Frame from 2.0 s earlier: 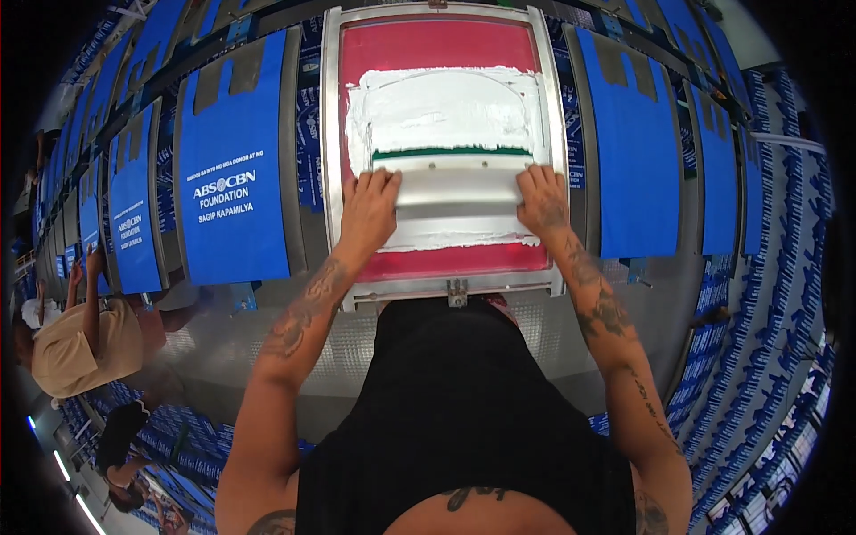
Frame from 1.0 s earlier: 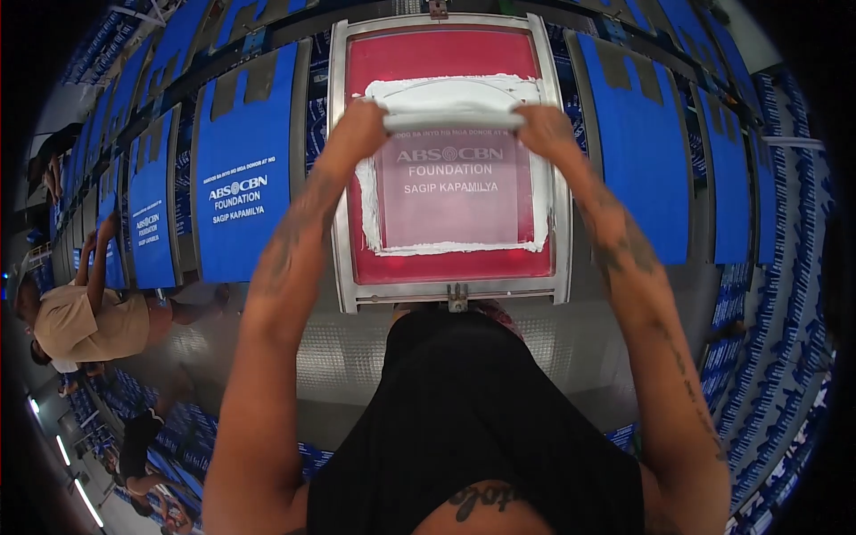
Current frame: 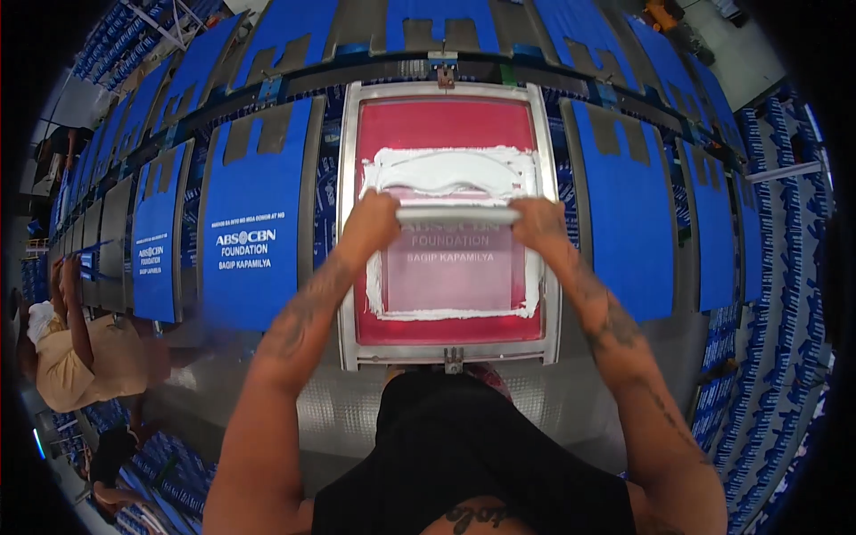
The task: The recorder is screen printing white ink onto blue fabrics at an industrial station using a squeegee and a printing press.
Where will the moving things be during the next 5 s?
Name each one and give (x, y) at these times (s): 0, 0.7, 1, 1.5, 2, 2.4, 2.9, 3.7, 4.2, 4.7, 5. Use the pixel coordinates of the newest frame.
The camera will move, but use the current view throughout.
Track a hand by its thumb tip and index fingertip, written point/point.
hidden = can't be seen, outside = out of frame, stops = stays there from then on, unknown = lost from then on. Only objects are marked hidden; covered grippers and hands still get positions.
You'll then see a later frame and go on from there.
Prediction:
metal squeegee with green blade: (455, 214) (449, 136) (438, 161) (432, 128) (429, 134) (445, 265) (497, 247) (591, 241) (588, 218) (589, 232) (600, 226)
aluminum printing screen with red mesh: (449, 221) (449, 221) (442, 219) (437, 230) (438, 232) (440, 234) (447, 237) (503, 229) (508, 217) (507, 229) (512, 233)
left hand: (391, 220)/(393, 213) (405, 148)/(401, 118) (435, 371)/(429, 386) (448, 361)/(454, 384) (454, 366)/(462, 388) (464, 359)/(462, 382) (387, 333)/(391, 332) (386, 297)/(390, 307) (395, 276)/(395, 286) (400, 283)/(400, 289) (417, 296)/(416, 298)
right hand: (516, 223)/(510, 206) (496, 149)/(494, 134) (473, 171)/(466, 153) (458, 132)/(449, 110) (462, 143)/(449, 126) (485, 271)/(471, 258) (522, 275)/(532, 256) (599, 252)/(589, 246) (596, 225)/(584, 223) (598, 236)/(584, 238) (605, 239)/(598, 230)

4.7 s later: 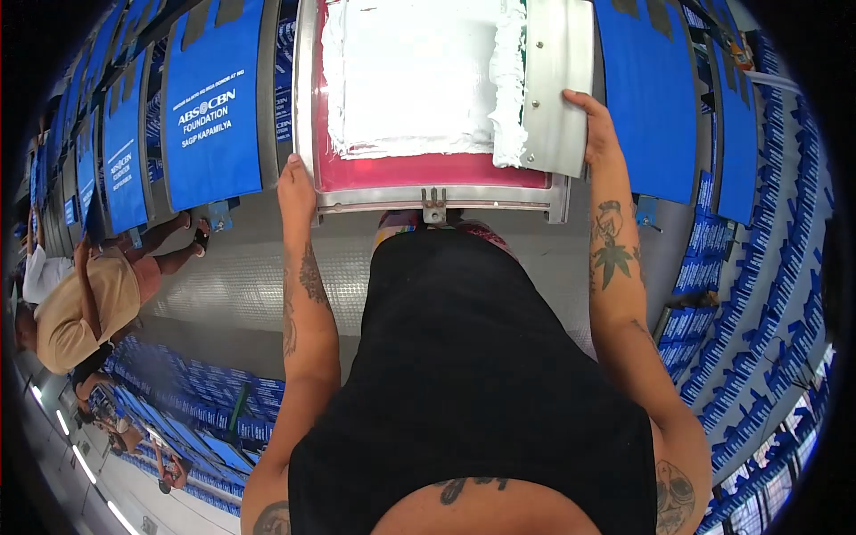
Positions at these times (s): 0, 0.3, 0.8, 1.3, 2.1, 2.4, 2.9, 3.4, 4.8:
metal squeegee with green blade: (555, 86) (569, 76) (436, 81) (449, 174) (442, 21) (448, 172) outside (443, 1) (450, 80)
left hand: (293, 155)/(304, 162) (317, 167)/(326, 171) (370, 106)/(368, 65) (382, 190)/(389, 168) (372, 41)/(371, 31) (380, 184)/(389, 172) outside (404, 88)/(391, 68) (464, 223)/(464, 248)
right hand: (567, 91)/(549, 94) (573, 92)/(567, 83) (482, 94)/(464, 76) (524, 195)/(514, 169) (510, 37)/(505, 20) (515, 187)/(508, 167) outside (486, 8)/outside (501, 90)/(483, 73)

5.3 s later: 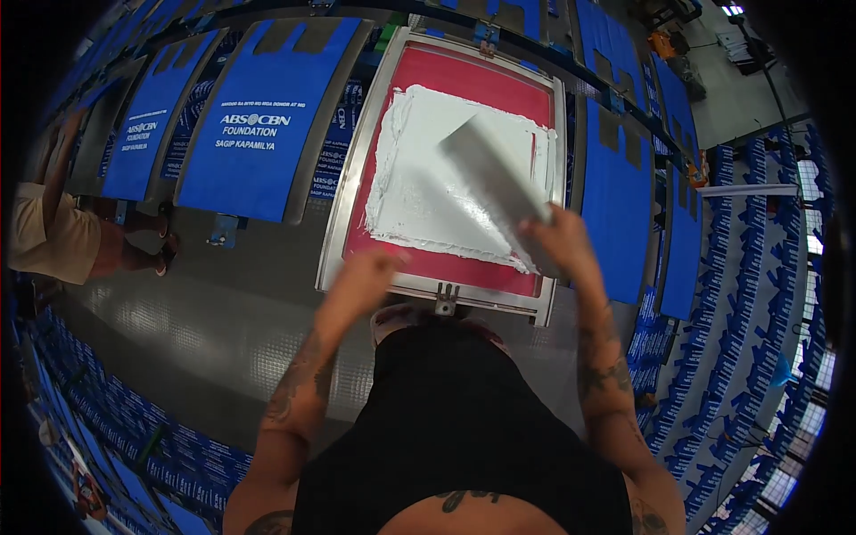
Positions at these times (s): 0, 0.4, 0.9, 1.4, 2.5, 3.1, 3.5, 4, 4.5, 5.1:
metal squeegee with green blade: (502, 191) (555, 206) (566, 204) (560, 192) (487, 214) (483, 140) (476, 182) (473, 232) (509, 102) (483, 122)
aluminum printing screen with red mesh: (455, 171) (462, 172) (481, 178) (486, 175) (482, 173) (482, 173) (482, 173) (482, 173) (482, 173) (471, 178)
left hand: (404, 256)/(390, 270) (319, 226)/(320, 236) (356, 212)/(357, 228) (365, 203)/(365, 214) (429, 216)/(440, 203) (435, 127)/(442, 117) (418, 179)/(427, 165) (414, 231)/(429, 214) (459, 97)/(450, 84) (437, 296)/(431, 318)
right hand: (528, 225)/(534, 216) (564, 218)/(551, 215) (570, 215)/(559, 215) (567, 202)/(555, 203) (538, 238)/(533, 217) (524, 157)/(524, 147) (523, 204)/(522, 197) (517, 256)/(515, 243) (549, 127)/(547, 112) (516, 134)/(511, 122)

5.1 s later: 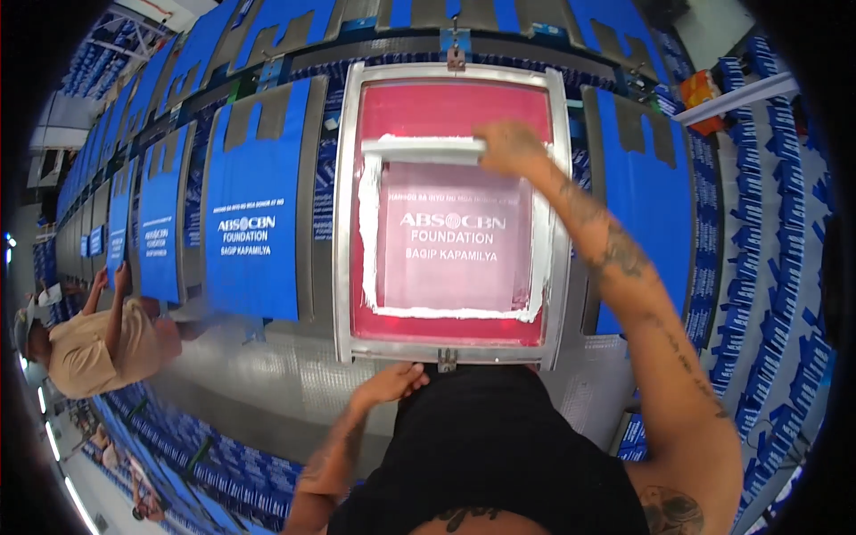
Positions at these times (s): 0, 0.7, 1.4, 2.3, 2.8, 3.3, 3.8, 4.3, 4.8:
metal squeegee with green blade: (441, 150) (448, 108) (451, 133) (436, 132) (425, 140) (445, 135) (444, 137) (446, 134) (442, 148)
aluminum printing screen with red mesh: (452, 214) (450, 233) (440, 222) (457, 238) (457, 238) (457, 238) (457, 238) (457, 238) (450, 235)
left hand: (422, 369)/(423, 387) (442, 376)/(450, 388) (451, 358)/(457, 375) (463, 243)/(458, 216) (452, 239)/(444, 225) (461, 235)/(456, 220) (456, 237)/(454, 224) (435, 351)/(430, 356) (451, 365)/(452, 381)
right hand: (489, 154)/(480, 137) (471, 120)/(464, 99) (479, 149)/(470, 117) (471, 130)/(461, 111) (456, 134)/(450, 114) (471, 128)/(465, 105) (470, 129)/(466, 106) (472, 126)/(468, 103) (480, 152)/(466, 128)

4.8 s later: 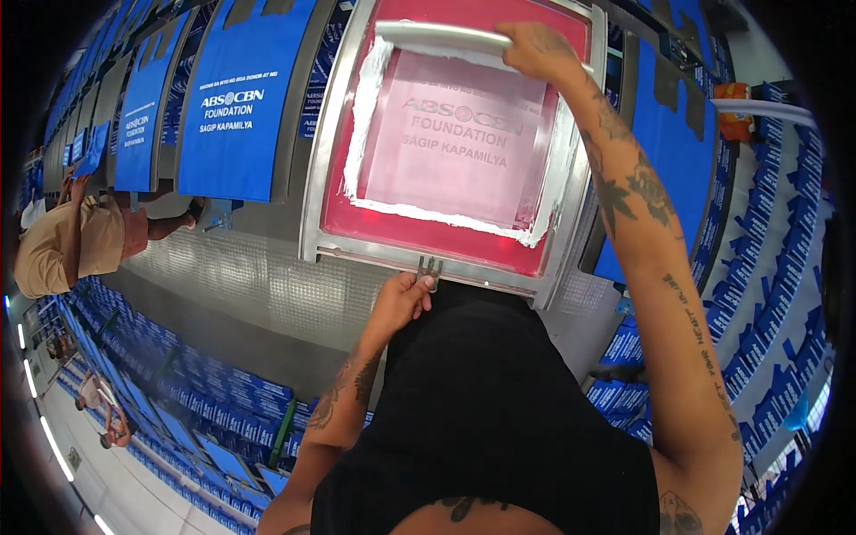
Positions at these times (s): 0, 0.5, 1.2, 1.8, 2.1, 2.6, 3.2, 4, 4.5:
metal squeegee with green blade: (465, 39) (432, 236) (611, 177) (705, 230) (703, 220) (704, 232) (707, 232) (650, 180) (640, 289)
aluminum printing screen with red mesh: (457, 126) (450, 120) (500, 125) (643, 184) (640, 176) (633, 188) (624, 194) (639, 178) (639, 178)
left hand: (432, 277)/(430, 296) (436, 279)/(432, 295) (319, 197)/(330, 198) (533, 217)/(518, 229) (530, 204)/(511, 210) (536, 221)/(515, 222) (543, 231)/(527, 231) (635, 202)/(640, 183) (599, 298)/(617, 283)
right hand: (507, 50)/(495, 26) (473, 264)/(462, 244) (617, 199)/(601, 189) (706, 245)/(692, 234) (703, 235)/(690, 227) (705, 245)/(691, 235) (709, 254)/(699, 247) (671, 203)/(667, 183) (662, 309)/(666, 295)

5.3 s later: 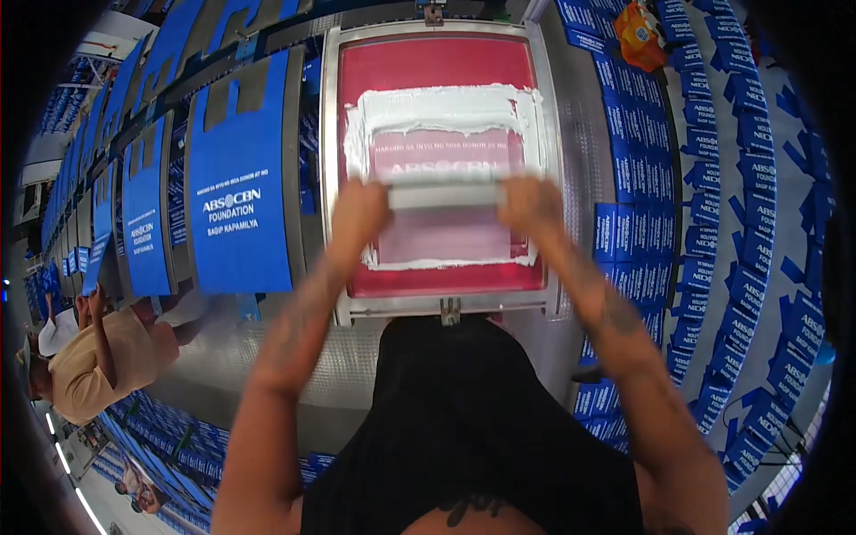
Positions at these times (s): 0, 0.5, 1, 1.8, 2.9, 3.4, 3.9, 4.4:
metal squeegee with green blade: (445, 195) (445, 233) (447, 270) (440, 73) (423, 52) (426, 113) (458, 276) (569, 177)
aluminum printing screen with red mesh: (443, 167) (443, 167) (443, 167) (443, 167) (429, 182) (440, 179) (443, 167) (445, 171)
left hand: (375, 208)/(377, 198) (379, 246)/(385, 238) (385, 283)/(389, 273) (381, 85)/(379, 57) (446, 330)/(460, 348) (460, 325)/(468, 345) (465, 324)/(454, 352) (333, 275)/(345, 281)
right hand: (505, 203)/(504, 194) (502, 244)/(499, 231) (505, 282)/(500, 265) (492, 80)/(488, 66) (442, 53)/(432, 39) (471, 118)/(454, 103) (500, 294)/(486, 269) (577, 193)/(564, 191)

